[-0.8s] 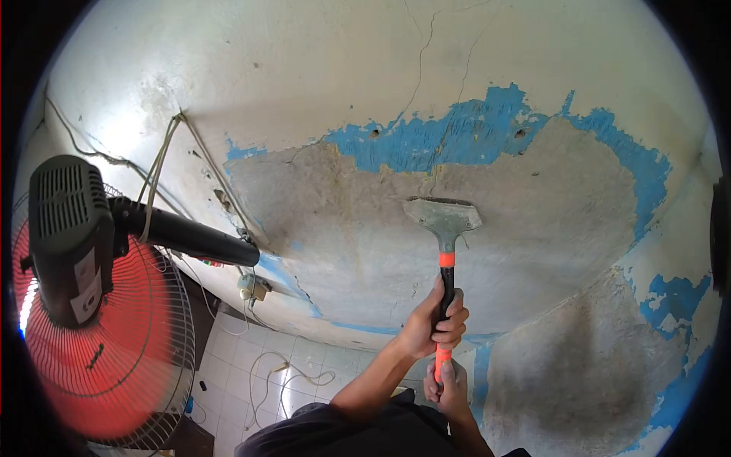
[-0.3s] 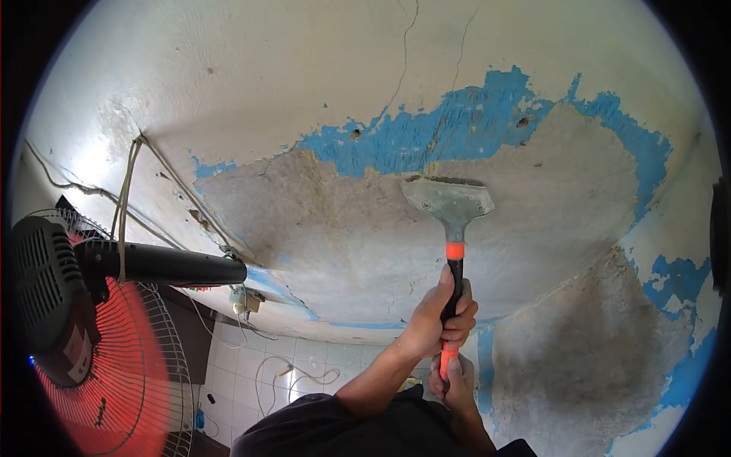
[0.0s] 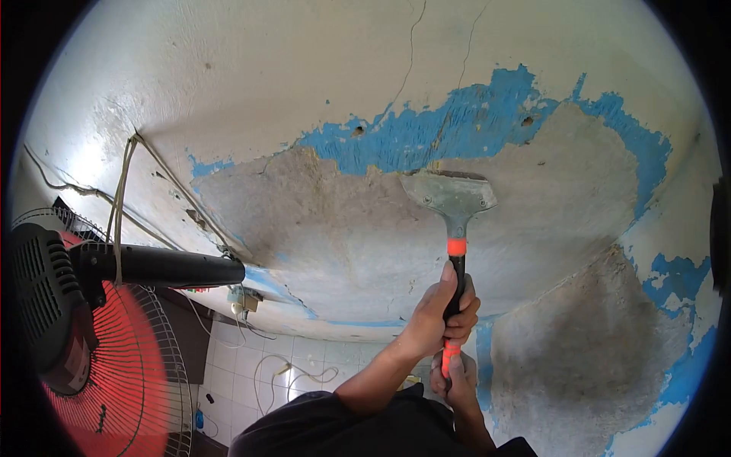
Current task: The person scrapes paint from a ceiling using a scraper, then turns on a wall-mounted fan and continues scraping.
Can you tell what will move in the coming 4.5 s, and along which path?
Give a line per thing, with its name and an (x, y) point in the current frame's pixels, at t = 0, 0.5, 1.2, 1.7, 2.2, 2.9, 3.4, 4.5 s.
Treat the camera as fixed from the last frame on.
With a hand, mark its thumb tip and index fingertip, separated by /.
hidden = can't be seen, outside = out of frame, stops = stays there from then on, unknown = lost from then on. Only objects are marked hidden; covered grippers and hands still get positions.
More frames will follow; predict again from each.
paint scraper with orange and black handle: (457, 247) (448, 255) (462, 242) (448, 251) (431, 255) (421, 246) (416, 246) (429, 240)
left hand: (440, 267)/(459, 310) (435, 270)/(457, 312) (446, 262)/(466, 309) (435, 266)/(454, 313) (415, 268)/(439, 315) (399, 260)/(426, 309) (396, 261)/(423, 312) unknown
right hand: (456, 353)/(434, 365) (455, 362)/(433, 375) (462, 358)/(440, 370) (451, 363)/(431, 375) (442, 363)/(425, 377) (429, 360)/(414, 375) (426, 363)/(413, 380) (432, 359)/(418, 378)

